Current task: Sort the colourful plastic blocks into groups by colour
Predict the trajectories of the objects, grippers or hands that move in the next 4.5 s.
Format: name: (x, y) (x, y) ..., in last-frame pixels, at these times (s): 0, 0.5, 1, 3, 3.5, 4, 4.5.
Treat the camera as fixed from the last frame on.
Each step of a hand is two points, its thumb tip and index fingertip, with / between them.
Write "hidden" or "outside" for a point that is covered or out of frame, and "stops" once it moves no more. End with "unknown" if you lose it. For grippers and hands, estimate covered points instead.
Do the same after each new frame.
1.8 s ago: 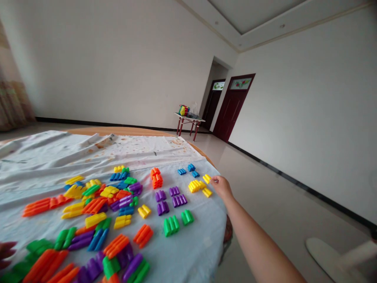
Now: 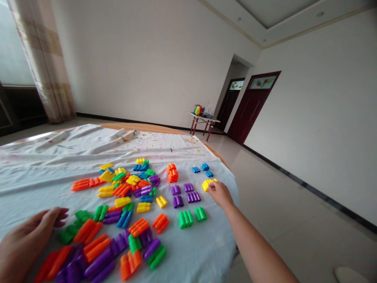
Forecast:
orange two-tube block: (161, 223) (161, 223) hidden (171, 165) stops
orange three-tube block: (139, 228) (139, 228) (139, 228) (139, 228) (139, 228) (141, 216) (142, 221)
right hand: (211, 187)/(209, 188) (195, 190)/(192, 189) (144, 230)/(138, 224) (174, 165)/(175, 165) (167, 165)/(167, 165) (145, 215)/(142, 209) (151, 212)/(147, 213)

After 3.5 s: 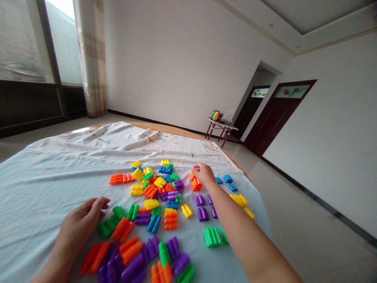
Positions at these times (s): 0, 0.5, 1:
right hand: (194, 171)/(193, 170) (173, 221)/(170, 213) (178, 219)/(174, 218)

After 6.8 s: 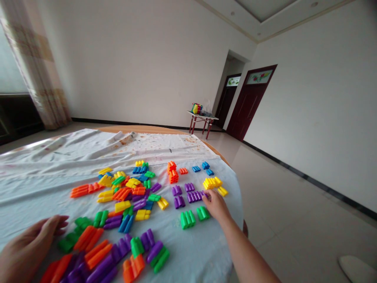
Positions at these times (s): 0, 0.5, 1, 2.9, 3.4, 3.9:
right hand: (205, 197)/(203, 193) (205, 198)/(203, 193) (207, 192)/(205, 190) (187, 199)/(180, 188) (197, 199)/(186, 190) (146, 220)/(140, 214)

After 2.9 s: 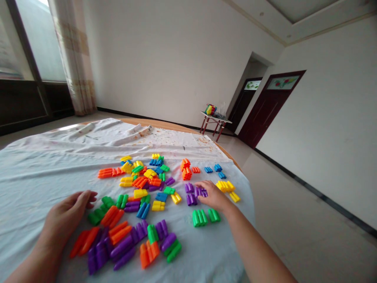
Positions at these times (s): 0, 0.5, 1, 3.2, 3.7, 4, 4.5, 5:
purple two-tube block: (161, 230) (161, 230) (161, 230) (212, 189) (211, 194) stops
green two-tube block: (153, 233) (153, 233) (153, 233) (153, 233) (153, 233) (153, 233) (153, 236) (162, 214)
right hand: (200, 197)/(193, 185) (209, 198)/(199, 188) (162, 209)/(156, 203) (211, 193)/(209, 182) (214, 192)/(209, 186) (191, 202)/(185, 197) (149, 257)/(143, 230) (160, 219)/(156, 210)

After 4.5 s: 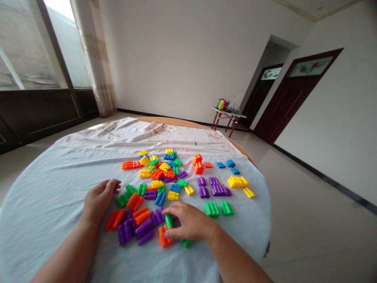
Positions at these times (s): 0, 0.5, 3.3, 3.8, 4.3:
green two-tube block: (169, 221) (177, 202) (174, 201) stops
purple three-tube block: (158, 217) (158, 217) (219, 179) stops
right hand: (166, 237)/(160, 215) (175, 207)/(171, 198) (223, 180)/(218, 182) (205, 189)/(194, 185) (193, 197)/(183, 195)

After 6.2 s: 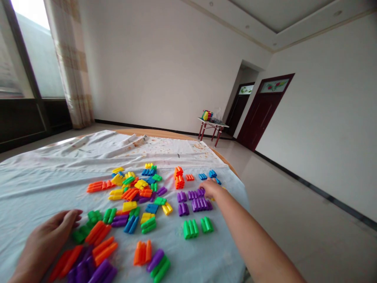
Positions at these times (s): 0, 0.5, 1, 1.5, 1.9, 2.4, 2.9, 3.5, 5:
green two-tube block: (148, 226) (148, 226) (148, 226) (148, 226) (148, 226) (148, 226) (145, 233) stops
purple three-tube block: (201, 192) (194, 190) stops
orange three-tube block: (143, 253) (143, 253) (143, 253) (143, 253) (143, 253) (143, 253) (143, 253) (134, 256) (184, 175)
right hand: (206, 194)/(200, 193) (197, 196)/(189, 189) (187, 194)/(189, 188) (189, 193)/(191, 186) (189, 184)/(192, 180) (152, 229)/(147, 221) (142, 238)/(144, 233) (138, 253)/(134, 243) (185, 177)/(185, 178)

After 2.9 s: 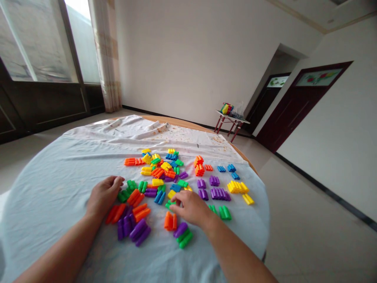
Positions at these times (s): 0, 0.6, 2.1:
orange three-tube block: (171, 222) (163, 220) (204, 163)
right hand: (170, 209)/(170, 205) (166, 218)/(163, 211) (205, 165)/(205, 166)

